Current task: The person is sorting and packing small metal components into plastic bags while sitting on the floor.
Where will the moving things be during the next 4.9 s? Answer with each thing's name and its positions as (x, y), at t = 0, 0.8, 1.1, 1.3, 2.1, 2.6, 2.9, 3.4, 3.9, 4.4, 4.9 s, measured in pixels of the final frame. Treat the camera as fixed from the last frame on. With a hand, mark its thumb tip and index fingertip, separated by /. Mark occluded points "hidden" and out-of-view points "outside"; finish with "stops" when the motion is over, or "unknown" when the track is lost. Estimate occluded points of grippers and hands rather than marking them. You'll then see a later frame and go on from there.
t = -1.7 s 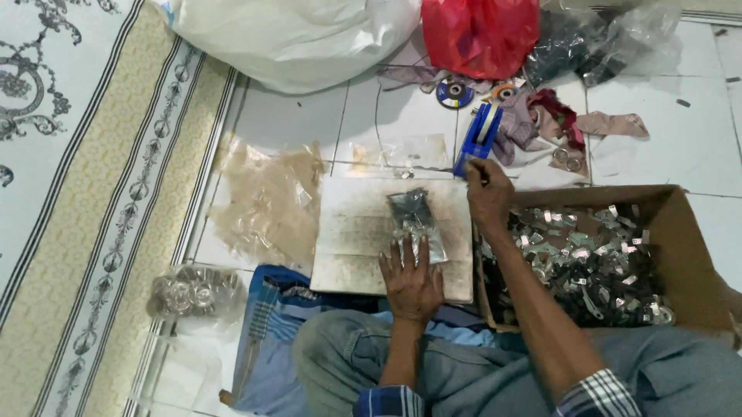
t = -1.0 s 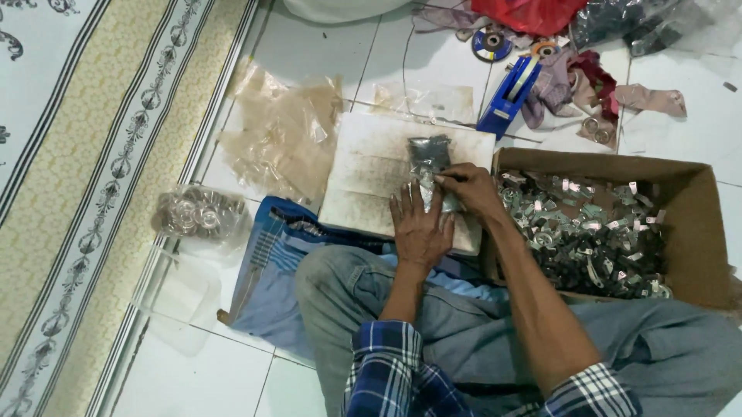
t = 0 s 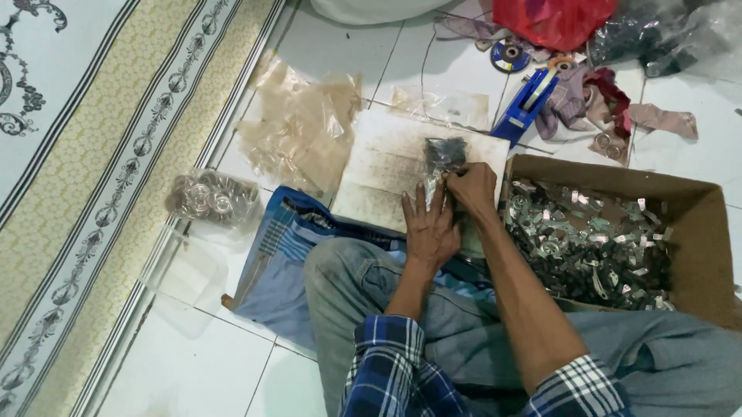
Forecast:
small clear plastic bag of metal clips: (444, 169) (445, 171) (448, 176) (448, 176) (441, 206) (441, 204) (434, 203) (429, 208) (431, 207) (444, 207) (417, 198)
left hand: (456, 226)/(450, 196) (462, 218)/(452, 187) (455, 223)/(428, 184) (436, 217)/(415, 201) (397, 213)/(409, 212) (420, 209)/(413, 213) (415, 204)/(410, 201) (422, 215)/(394, 202) (423, 217)/(390, 204) (409, 212)/(403, 200) (373, 205)/(371, 190)
right hand: (453, 174)/(459, 188) (455, 176)/(464, 186) (484, 171)/(474, 183) (464, 196)/(476, 176) (463, 198)/(457, 189) (473, 193)/(469, 194) (466, 203)/(465, 205) (451, 208)/(459, 206) (451, 211)/(462, 210) (466, 202)/(471, 210) (440, 197)/(445, 197)

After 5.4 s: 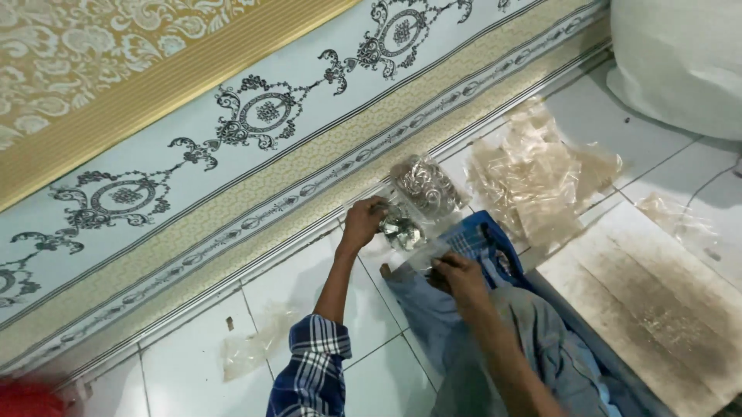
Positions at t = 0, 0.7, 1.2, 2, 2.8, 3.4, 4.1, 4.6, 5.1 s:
small clear plastic bag of metal clips: (400, 226) (378, 222) stops
left hand: (383, 212)/(386, 204) (388, 260)/(394, 250) (396, 254)/(400, 247) (592, 335)/(604, 313) outside outside/(735, 412) outside outside outside
right hand: (435, 263)/(434, 259) (421, 296)/(421, 295) (422, 298)/(423, 296) (596, 349)/(587, 331) outside outside outside outside/(741, 399) (702, 405)/(706, 406)

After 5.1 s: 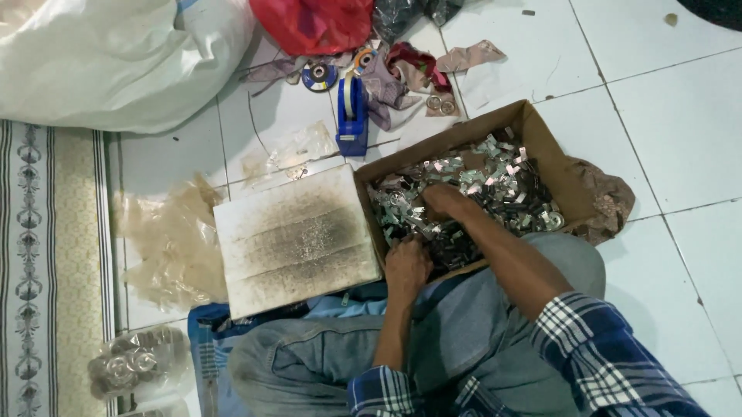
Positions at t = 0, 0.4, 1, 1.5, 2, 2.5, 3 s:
left hand: (432, 257)/(419, 251) (432, 255)/(419, 252) (424, 246)/(418, 242) (430, 260)/(418, 250) (434, 258)/(421, 261) (426, 256)/(421, 266) (431, 250)/(418, 258)
right hand: (426, 207)/(429, 204) (435, 196)/(440, 199) (439, 197)/(431, 205) (435, 212)/(423, 209) (435, 215)/(424, 209) (431, 214)/(426, 207) (411, 193)/(405, 190)

